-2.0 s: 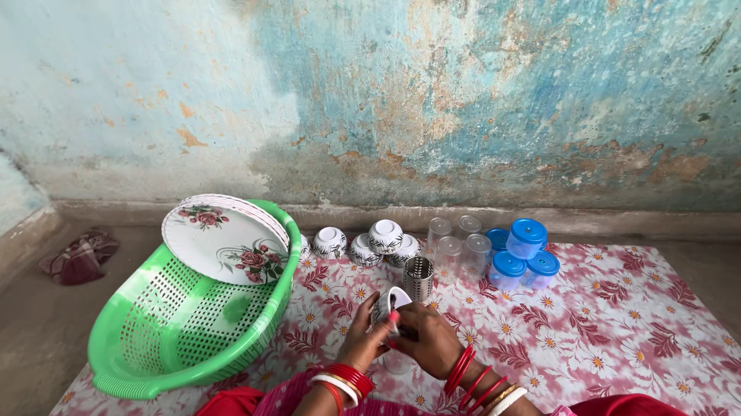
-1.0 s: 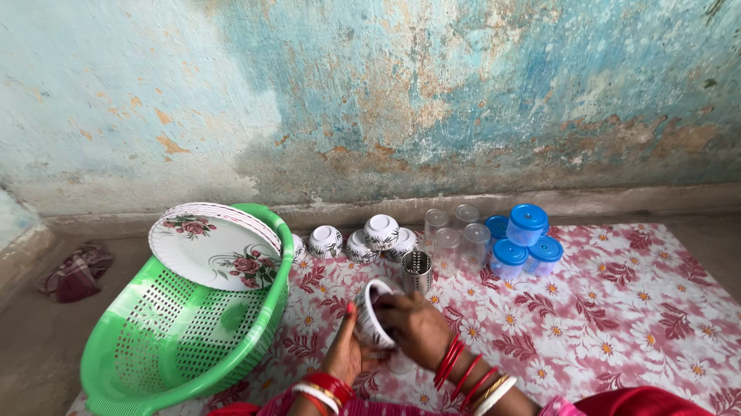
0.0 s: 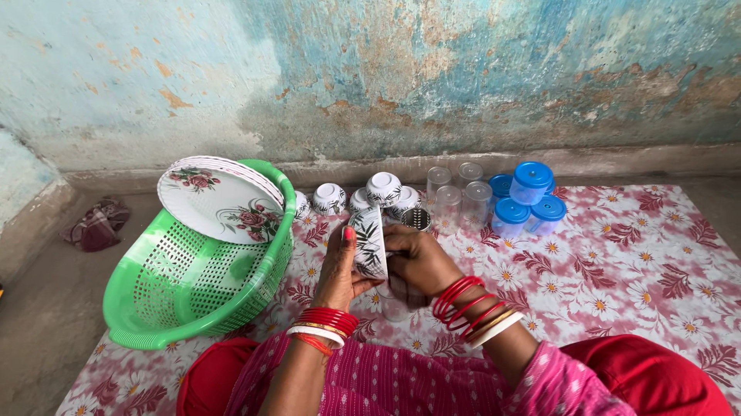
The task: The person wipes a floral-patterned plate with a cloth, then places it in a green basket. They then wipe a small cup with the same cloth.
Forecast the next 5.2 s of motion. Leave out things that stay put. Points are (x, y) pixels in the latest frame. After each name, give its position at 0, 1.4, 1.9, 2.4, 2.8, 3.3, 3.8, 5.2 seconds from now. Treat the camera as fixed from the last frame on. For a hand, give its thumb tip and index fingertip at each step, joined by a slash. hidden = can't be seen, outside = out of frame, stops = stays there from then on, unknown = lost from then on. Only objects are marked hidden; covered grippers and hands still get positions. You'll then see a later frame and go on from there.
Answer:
small white bowl with leaf pattern: (368, 243) (359, 234) (371, 240) (368, 250) (366, 243) (358, 233) (351, 234) (358, 252)
brown checked cloth: (405, 284) hidden (407, 269) (385, 259) (407, 280) hidden hidden (373, 259)
left hand: (350, 233)/(354, 222) (351, 224)/(351, 211) (364, 233)/(360, 214) (347, 233)/(364, 234) (358, 236)/(355, 220) (338, 225)/(345, 219) (331, 222)/(340, 218) (327, 230)/(359, 233)
right hand: (389, 259)/(372, 248) (384, 257)/(368, 250) (402, 238)/(386, 225) (388, 258)/(376, 244) (396, 248)/(381, 237) (370, 270)/(370, 251) (365, 276)/(355, 252) (378, 267)/(359, 244)

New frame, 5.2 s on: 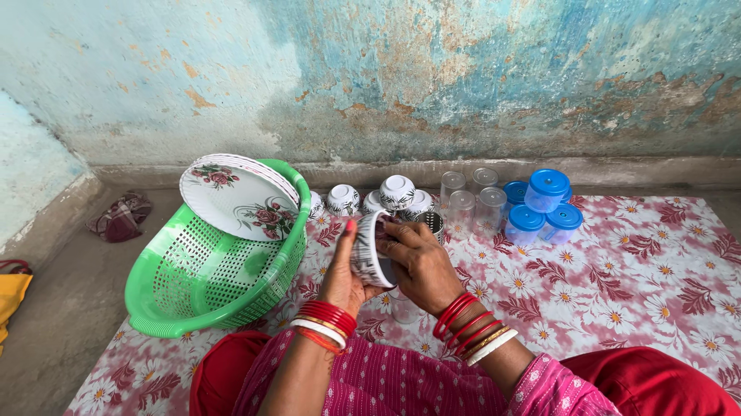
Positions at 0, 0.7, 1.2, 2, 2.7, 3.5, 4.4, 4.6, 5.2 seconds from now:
brown checked cloth: (388, 257) (408, 282) (405, 299) (413, 295) (410, 294) (407, 287) (425, 301) (418, 278) (421, 273)
left hand: (344, 226)/(375, 231) (358, 240)/(363, 225) (351, 234)/(364, 231) (359, 230)/(361, 220) (350, 224)/(364, 221) (352, 224)/(375, 224) (366, 233)/(374, 230) (364, 229)/(376, 230) (370, 231)/(374, 222)
right hand: (393, 265)/(374, 241) (401, 251)/(386, 237) (390, 262)/(374, 251) (380, 265)/(373, 254) (381, 271)/(379, 258) (399, 258)/(374, 239) (399, 262)/(383, 259) (409, 247)/(391, 235) (413, 239)/(399, 225)

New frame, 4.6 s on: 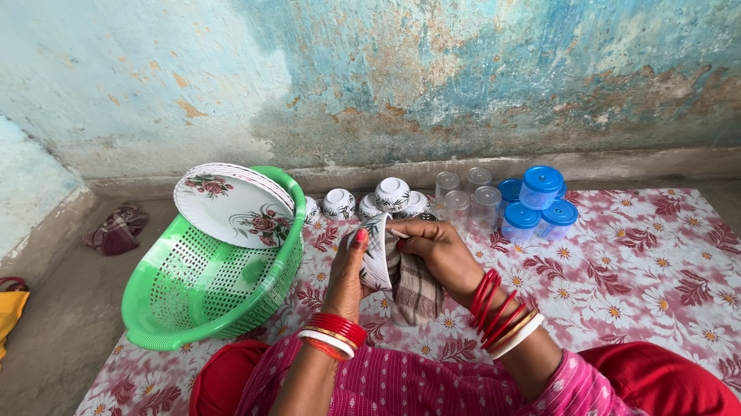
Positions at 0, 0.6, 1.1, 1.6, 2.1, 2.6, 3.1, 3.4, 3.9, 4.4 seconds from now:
small white bowl with leaf pattern: (374, 252) (374, 253) (366, 254) (366, 274) (386, 258) (403, 255) (413, 278) (417, 268) (422, 249) (424, 262)
brown checked cloth: (415, 283) (417, 278) (424, 305) (443, 253) (402, 267) (436, 264) (452, 280) (459, 268) (465, 265) (473, 266)
left hand: (357, 236)/(370, 235) (363, 238)/(368, 228) (334, 231)/(363, 235) (334, 237)/(341, 242) (369, 229)/(381, 252) (371, 226)/(375, 260) (407, 237)/(401, 263) (394, 226)/(392, 259) (396, 215)/(389, 240) (416, 230)/(409, 252)
right hand: (404, 252)/(385, 241) (408, 243)/(393, 229) (380, 292)/(374, 273) (433, 224)/(423, 216) (393, 241)/(398, 226) (432, 211)/(414, 218) (424, 229)/(419, 220) (445, 210)/(433, 201) (460, 201)/(433, 203) (457, 201)/(439, 196)

